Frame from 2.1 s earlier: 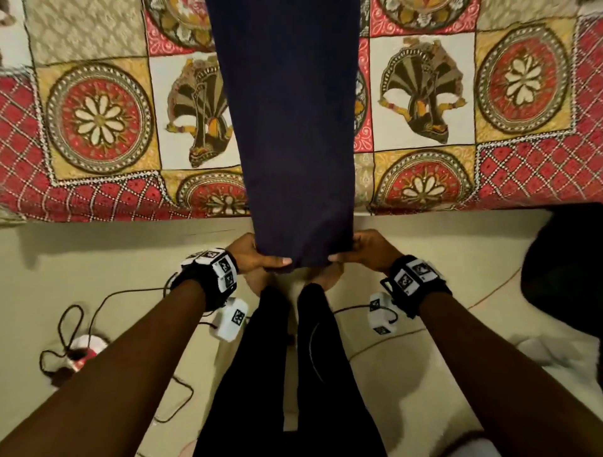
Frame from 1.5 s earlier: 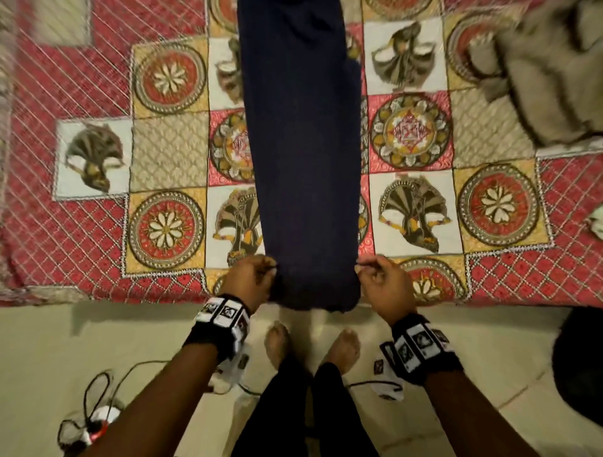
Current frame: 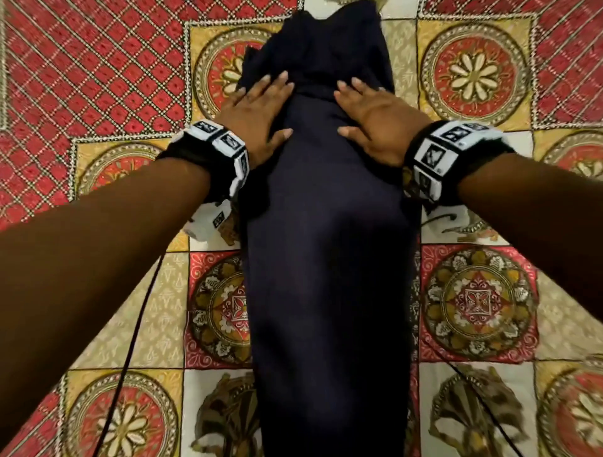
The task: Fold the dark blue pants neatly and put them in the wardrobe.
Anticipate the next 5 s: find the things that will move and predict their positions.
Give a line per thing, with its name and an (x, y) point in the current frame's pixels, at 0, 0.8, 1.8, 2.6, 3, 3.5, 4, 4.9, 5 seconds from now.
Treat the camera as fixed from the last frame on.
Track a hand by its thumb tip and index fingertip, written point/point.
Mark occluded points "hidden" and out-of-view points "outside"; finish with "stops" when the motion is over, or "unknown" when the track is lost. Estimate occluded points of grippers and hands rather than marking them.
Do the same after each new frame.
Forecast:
dark blue pants: (328, 264) (329, 268) (333, 252) (350, 280) hidden hidden hidden (341, 310) (338, 297)
left hand: (289, 131)/(289, 80) (265, 72)/(258, 88) (234, 8)/(257, 22) outside unknown
right hand: (341, 127)/(338, 87) (354, 52)/(363, 72) outside outside unknown

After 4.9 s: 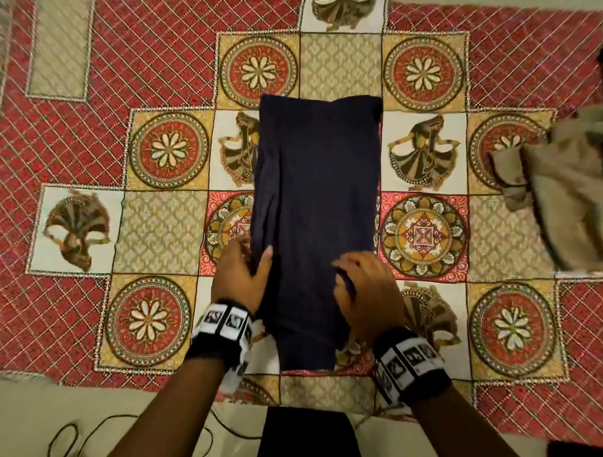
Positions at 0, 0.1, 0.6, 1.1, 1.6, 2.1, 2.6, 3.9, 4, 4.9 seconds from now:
left hand: (269, 249)/(254, 245) (273, 225)/(255, 229) (242, 220)/(233, 194) (288, 200)/(270, 168) (277, 101)/(269, 107) (291, 119)/(291, 98) (296, 144)/(271, 111) (288, 310)/(262, 267) (275, 326)/(267, 282) (273, 310)/(275, 306)
right hand: (341, 279)/(336, 266) (318, 260)/(323, 234) (306, 250)/(321, 221) (341, 192)/(373, 170) (359, 101)/(365, 128) (319, 124)/(318, 116) (356, 136)/(401, 125) (306, 329)/(329, 291) (330, 335)/(347, 300) (335, 324)/(336, 313)

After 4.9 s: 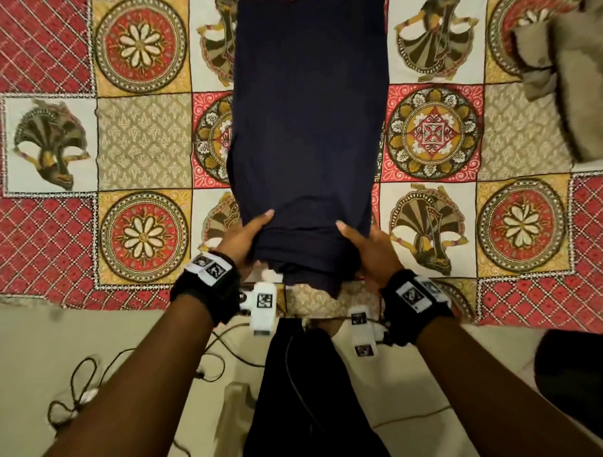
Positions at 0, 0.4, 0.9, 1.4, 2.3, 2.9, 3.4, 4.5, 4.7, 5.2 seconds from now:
dark blue pants: (309, 132) (310, 173) (311, 177) (320, 225) (315, 146) (310, 137) (310, 137) (308, 143) (304, 147) (78, 167)
left hand: (273, 213)/(275, 214) (246, 300)/(251, 287) (262, 258)/(282, 238) (265, 319)/(280, 281) (299, 176)/(304, 160) (304, 163)/(313, 144) (302, 157)/(285, 121) (267, 154)/(266, 159) (273, 166)/(260, 164) (3, 305)/outside
right hand: (340, 226)/(340, 218) (387, 278)/(380, 264) (361, 252)/(334, 237) (366, 305)/(350, 275) (335, 191)/(333, 187) (363, 104)/(375, 53) (318, 158)/(337, 121) (342, 153)/(345, 147) (331, 162)/(334, 151) (215, 80)/(202, 87)

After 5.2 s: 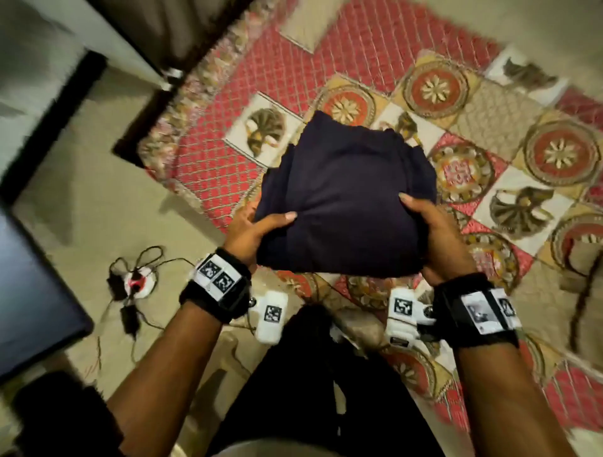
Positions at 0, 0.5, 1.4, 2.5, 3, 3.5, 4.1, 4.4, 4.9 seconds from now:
dark blue pants: (347, 200) outside outside outside outside outside outside stops
left hand: (298, 222)/(295, 206) outside outside outside outside outside outside outside outside
right hand: (401, 200)/(390, 191) outside outside outside outside outside outside outside outside

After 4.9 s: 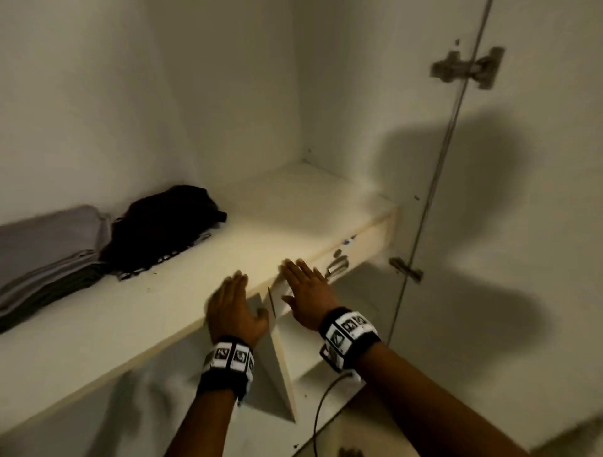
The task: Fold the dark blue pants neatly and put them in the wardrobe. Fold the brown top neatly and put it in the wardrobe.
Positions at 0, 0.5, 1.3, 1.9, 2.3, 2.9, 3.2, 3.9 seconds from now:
left hand: (264, 312)/(244, 281) (376, 387)/(363, 370) unknown
right hand: (284, 293)/(285, 261) outside unknown

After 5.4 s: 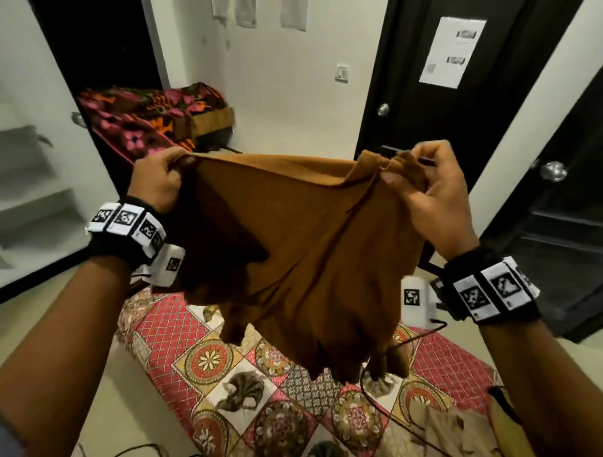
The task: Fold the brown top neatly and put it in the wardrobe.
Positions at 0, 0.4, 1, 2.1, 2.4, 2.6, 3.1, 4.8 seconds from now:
brown top: (301, 254) (338, 317) (318, 320) (269, 257) (253, 326) (239, 355) (266, 353) (307, 360)
left hand: (188, 161)/(192, 159) (234, 325)/(235, 296) (206, 301)/(199, 298) (154, 172)/(168, 177) (152, 240)/(153, 231) (147, 240)/(146, 236) (216, 245)/(223, 241) (216, 361)/(213, 355)
right hand: (386, 173)/(404, 158) (410, 192)/(409, 185) (363, 233)/(360, 223) (390, 259)/(376, 227) (383, 342)/(362, 312) (392, 400)/(369, 364) (407, 378)/(403, 364) outside

